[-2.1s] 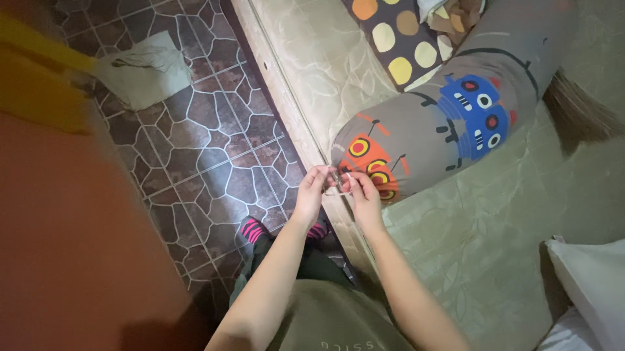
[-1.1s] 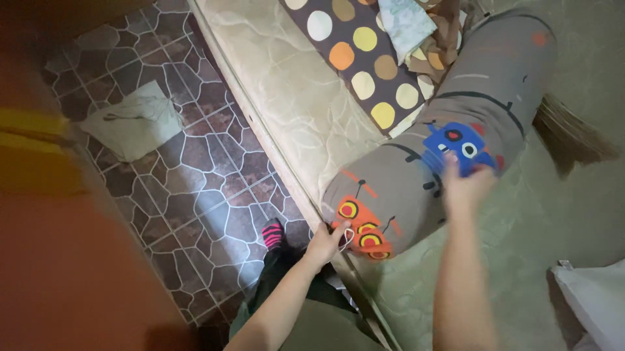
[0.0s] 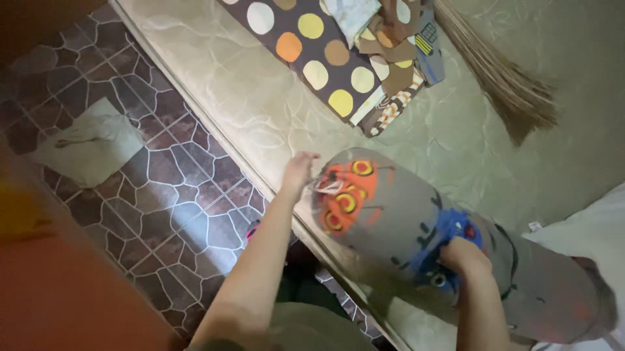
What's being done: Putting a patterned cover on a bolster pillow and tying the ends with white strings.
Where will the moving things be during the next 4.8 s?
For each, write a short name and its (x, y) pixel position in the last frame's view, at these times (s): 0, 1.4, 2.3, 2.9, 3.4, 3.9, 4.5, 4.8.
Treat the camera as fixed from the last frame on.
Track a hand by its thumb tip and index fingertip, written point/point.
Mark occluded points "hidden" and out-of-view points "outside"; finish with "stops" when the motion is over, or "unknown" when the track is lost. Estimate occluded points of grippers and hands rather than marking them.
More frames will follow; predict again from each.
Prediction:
grey robot-print bolster pillow: (459, 255) (366, 252) (364, 253) (363, 256) (362, 256) (367, 259) stops
left hand: (311, 155)/(319, 158) (270, 182)/(272, 191) (285, 188)/(275, 186) (285, 193)/(288, 190) (279, 191)/(282, 181) (270, 200)/(274, 199) (259, 213)/(258, 212) (277, 218)/(274, 210)
right hand: (442, 242)/(447, 237) (295, 164)/(295, 173) (288, 177)/(285, 178) (291, 180)/(289, 184) (296, 186)/(290, 185) (295, 190)/(291, 188) (324, 154)/(329, 158) (319, 162)/(314, 157)

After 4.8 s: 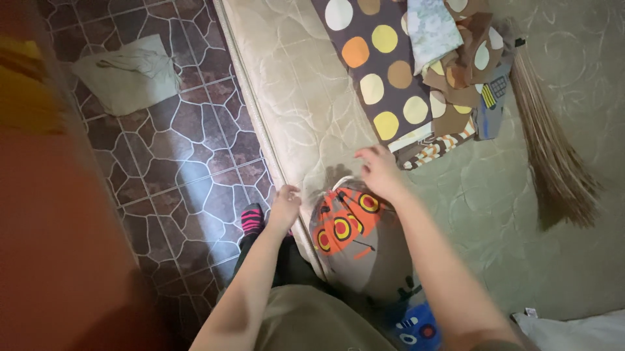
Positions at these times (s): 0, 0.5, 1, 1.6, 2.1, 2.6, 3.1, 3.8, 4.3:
left hand: (297, 198)/(295, 190) (323, 195)/(323, 192) (306, 180)/(309, 187) (319, 189)/(318, 185) (323, 187)/(323, 184) (323, 186)/(314, 185) (325, 190)/(319, 188) (323, 189)/(316, 180) (319, 188)/(327, 187)
right hand: (362, 161)/(359, 154) (338, 186)/(336, 184) (330, 169)/(330, 181) (334, 181)/(335, 177) (331, 185)/(329, 182) (327, 185)/(327, 185) (334, 181)/(330, 180) (331, 190)/(329, 184) (335, 196)/(321, 187)

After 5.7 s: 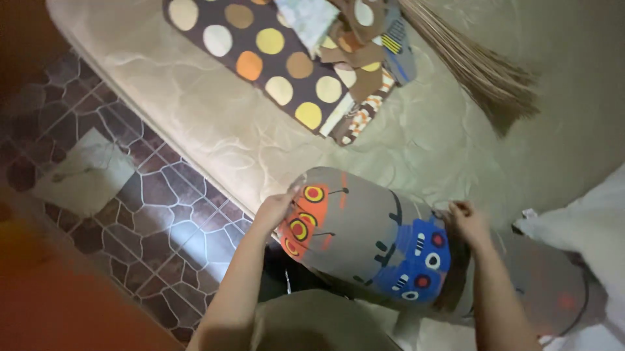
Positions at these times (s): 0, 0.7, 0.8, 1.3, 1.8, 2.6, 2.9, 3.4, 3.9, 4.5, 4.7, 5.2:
grey robot-print bolster pillow: (435, 258) (447, 261) (452, 250) (448, 182) (463, 155) (396, 167) (357, 166) (355, 148) (352, 142) (440, 233) (434, 230) (416, 235)
left hand: (296, 189)/(294, 210) (316, 193)/(289, 180) (307, 187)/(288, 186) (293, 188)/(273, 178) (374, 233)/(335, 205) (335, 88)/(305, 29) (344, 95)/(332, 62) (335, 148)/(336, 86) (331, 115)/(336, 105) (332, 181)/(329, 157) (284, 185)/(252, 177) (281, 216)/(285, 219)
right hand: (447, 203)/(449, 200) (515, 261)/(520, 268) (522, 240)/(537, 246) (496, 154)/(516, 156) (505, 103)/(520, 90) (387, 132)/(381, 117) (368, 167)/(355, 137) (399, 213)/(452, 187) (420, 192)/(424, 195) (448, 196)/(455, 197) (375, 199)/(386, 189) (303, 194)/(303, 184)

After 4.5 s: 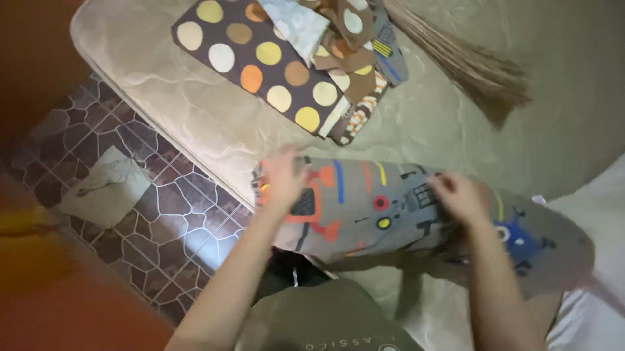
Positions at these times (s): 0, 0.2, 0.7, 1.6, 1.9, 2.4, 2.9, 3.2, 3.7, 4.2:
grey robot-print bolster pillow: (420, 216) (415, 215) (396, 220) (341, 232) (335, 239) (316, 249) (346, 240) (346, 239) (356, 236) (355, 235)
left hand: (310, 168)/(306, 144) (270, 177)/(239, 171) (269, 210)/(274, 213) (253, 224)/(248, 226) (233, 208)/(231, 223) (155, 204)/(166, 209) (263, 210)/(263, 201) (260, 205)/(256, 200) (273, 205)/(275, 199) (275, 208)/(277, 200)
right hand: (430, 182)/(438, 184) (355, 186)/(367, 176) (283, 182)/(284, 173) (264, 205)/(258, 195) (250, 238)/(250, 224) (269, 212)/(266, 197) (269, 192)/(266, 189) (263, 200)/(263, 193) (268, 195)/(265, 193) (264, 194)/(256, 197)

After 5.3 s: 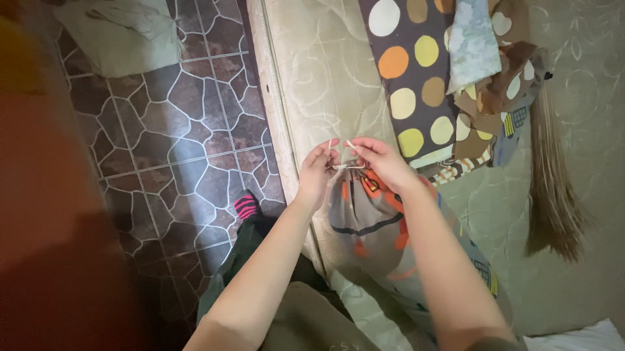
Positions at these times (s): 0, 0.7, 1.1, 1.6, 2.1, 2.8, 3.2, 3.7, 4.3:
left hand: (327, 150)/(333, 146) (343, 160)/(331, 149) (338, 158)/(340, 151) (330, 163)/(333, 158) (309, 168)/(309, 168) (329, 179)/(327, 167) (334, 173)/(335, 169) (327, 154)/(330, 161) (335, 165)/(338, 160)
right hand: (358, 145)/(349, 145) (351, 151)/(346, 151) (356, 161)/(351, 156) (358, 158)/(358, 152) (375, 144)/(370, 147) (368, 166)/(360, 159) (354, 163)/(353, 163) (350, 154)/(350, 163) (349, 161)/(347, 158)

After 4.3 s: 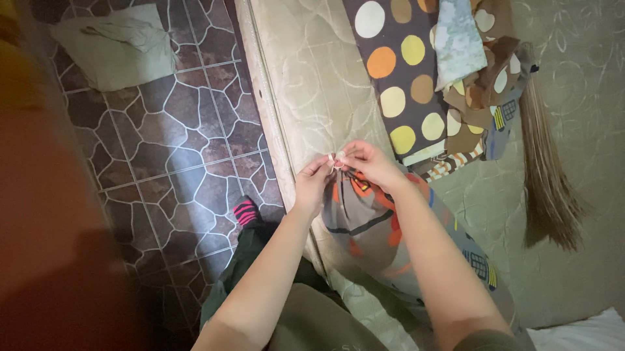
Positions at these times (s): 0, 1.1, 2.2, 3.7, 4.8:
grey robot-print bolster pillow: (412, 252) (417, 251) (418, 252) (419, 255) (443, 272)
left hand: (330, 164)/(333, 158) (332, 165)/(332, 162) (322, 167)/(321, 163) (324, 168)/(323, 162) (338, 164)/(330, 164)
right hand: (343, 159)/(341, 156) (340, 157)/(336, 154) (333, 166)/(333, 163) (367, 161)/(371, 144) (376, 166)/(376, 158)

